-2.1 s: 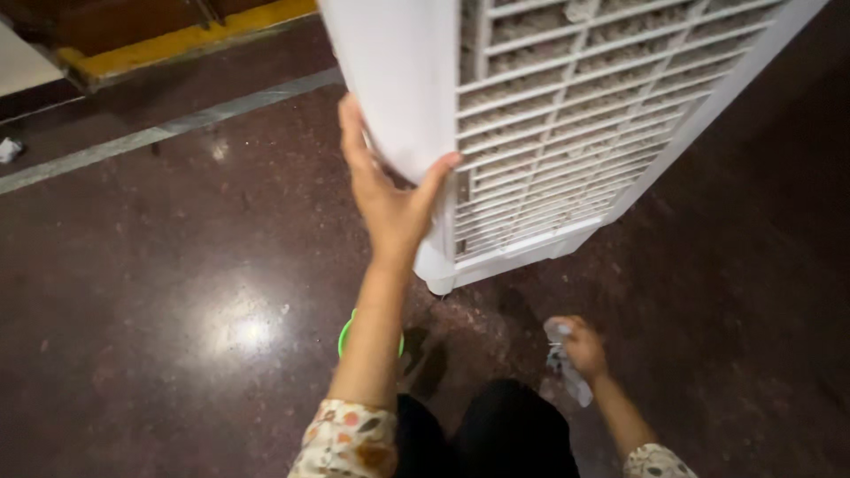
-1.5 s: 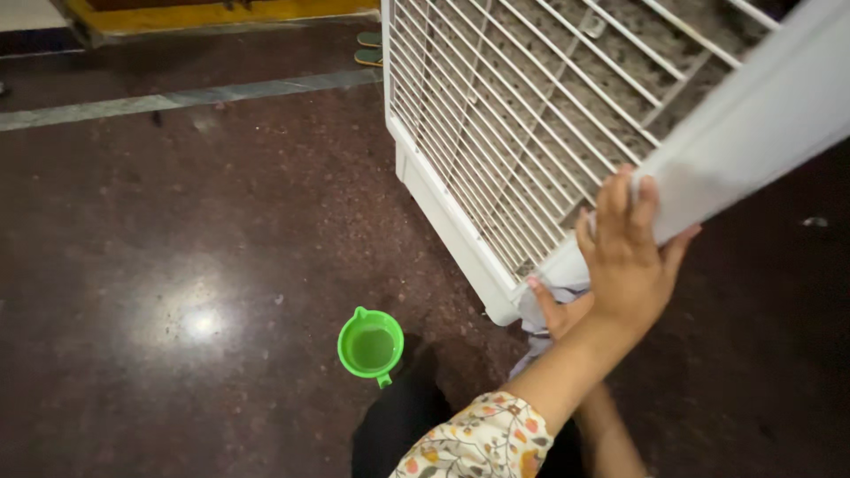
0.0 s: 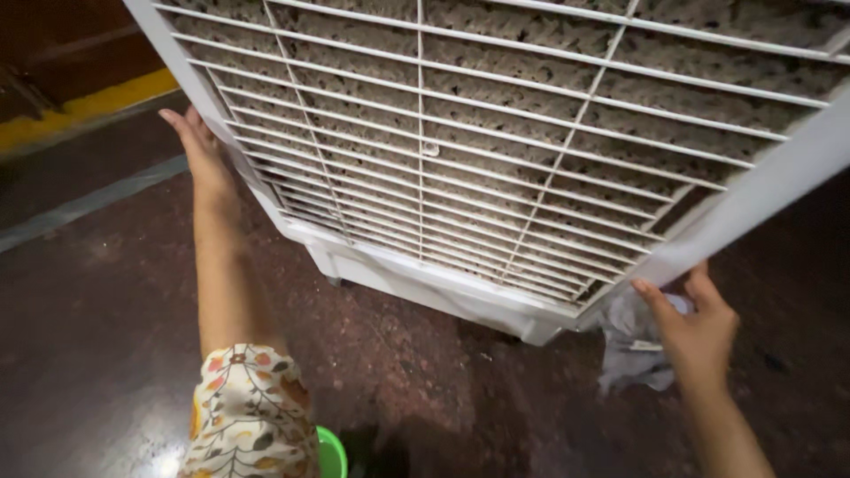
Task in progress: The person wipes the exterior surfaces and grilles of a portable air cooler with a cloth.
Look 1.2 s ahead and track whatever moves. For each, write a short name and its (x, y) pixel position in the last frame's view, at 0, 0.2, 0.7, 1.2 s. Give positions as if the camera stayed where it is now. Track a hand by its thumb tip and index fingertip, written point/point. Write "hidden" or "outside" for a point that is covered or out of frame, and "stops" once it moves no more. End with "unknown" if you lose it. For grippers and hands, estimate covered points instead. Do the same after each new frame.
white air cooler: (478, 153) (473, 150) (459, 160) (437, 174)
pale lavender cloth: (637, 343) (639, 335) (634, 313) (516, 338)
left hand: (165, 119)/(203, 97) (160, 120)/(223, 100) (143, 131)/(215, 113) (245, 221)/(192, 198)
right hand: (640, 286)/(684, 249) (644, 281)/(686, 246) (650, 262)/(692, 221) (538, 315)/(551, 303)

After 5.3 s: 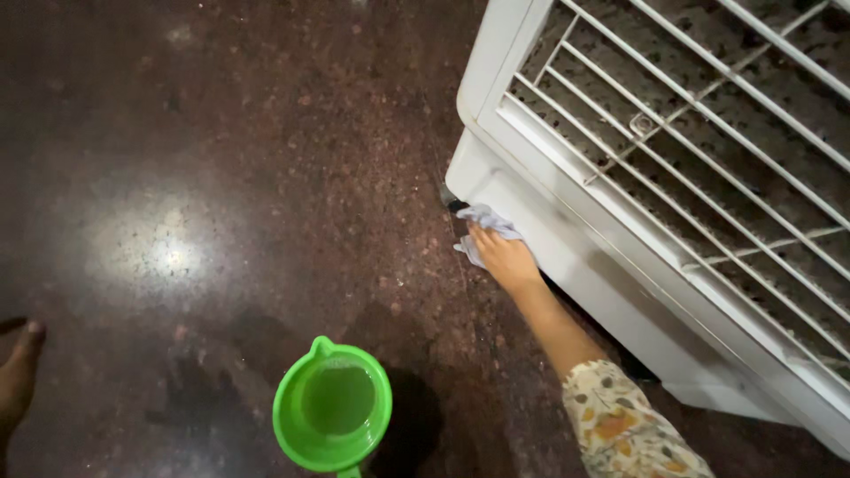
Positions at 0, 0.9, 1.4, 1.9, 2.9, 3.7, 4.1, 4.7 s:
pale lavender cloth: (481, 228) (502, 208) (443, 186) (562, 267) (652, 396) (471, 177) (553, 270) (652, 291)
left hand: (42, 337)/(12, 338) (38, 345)/(4, 345) (18, 357)/outside (89, 309)/(45, 294) unknown
right hand: (489, 252)/(475, 222) (491, 224)/(474, 185) (442, 210)/(430, 182) (578, 283)/(554, 247) (649, 416)/(623, 376) (457, 208)/(454, 178) (575, 281)/(553, 248) (648, 310)/(620, 270)

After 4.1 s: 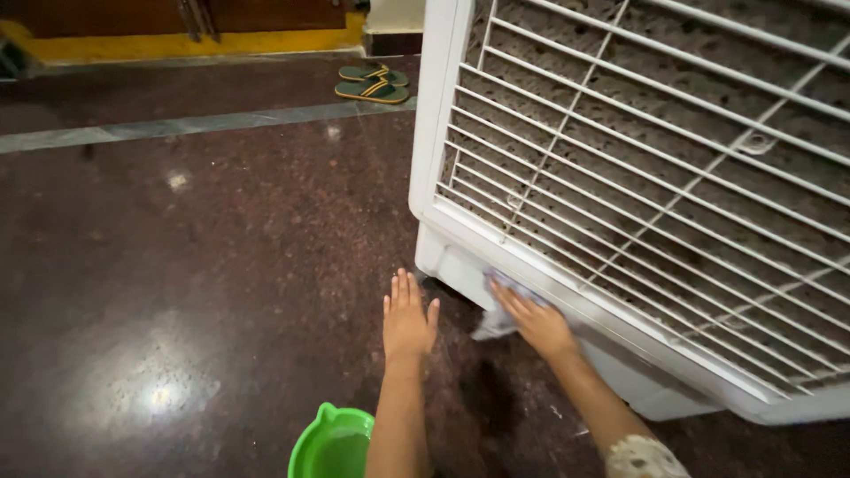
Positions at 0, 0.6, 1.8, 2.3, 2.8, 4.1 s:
white air cooler: (637, 199) (637, 199) (637, 199) (732, 216) (760, 200) (740, 203)
pale lavender cloth: (502, 303) (574, 298) (709, 449) (691, 441) (754, 463) (808, 439)
left hand: (436, 301)/(409, 274) (459, 268)/(440, 256) (459, 272)/(463, 268) (478, 247)/(446, 245) (466, 218)/(408, 186) (512, 276)/(469, 223)
right hand: (523, 308)/(496, 285) (578, 313)/(544, 287) (716, 464)/(687, 429) (778, 442)/(814, 440) (804, 412)/outside outside

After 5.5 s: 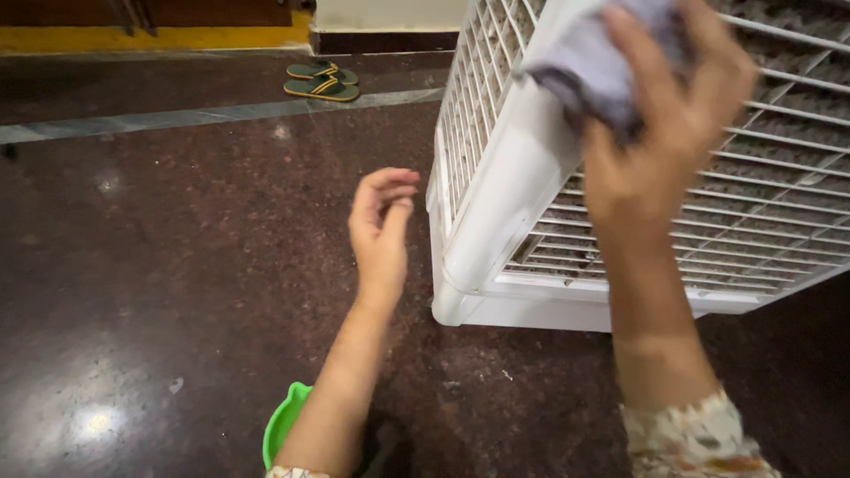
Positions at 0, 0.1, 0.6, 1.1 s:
pale lavender cloth: (611, 64) (558, 72) (454, 301) (536, 22)
left hand: (409, 204)/(409, 176) (393, 202)/(392, 178) (360, 208)/(364, 192) (374, 209)/(382, 194)
right hand: (579, 116)/(605, 56) (528, 114)/(555, 62) (468, 312)/(450, 297) (535, 57)/(556, 8)

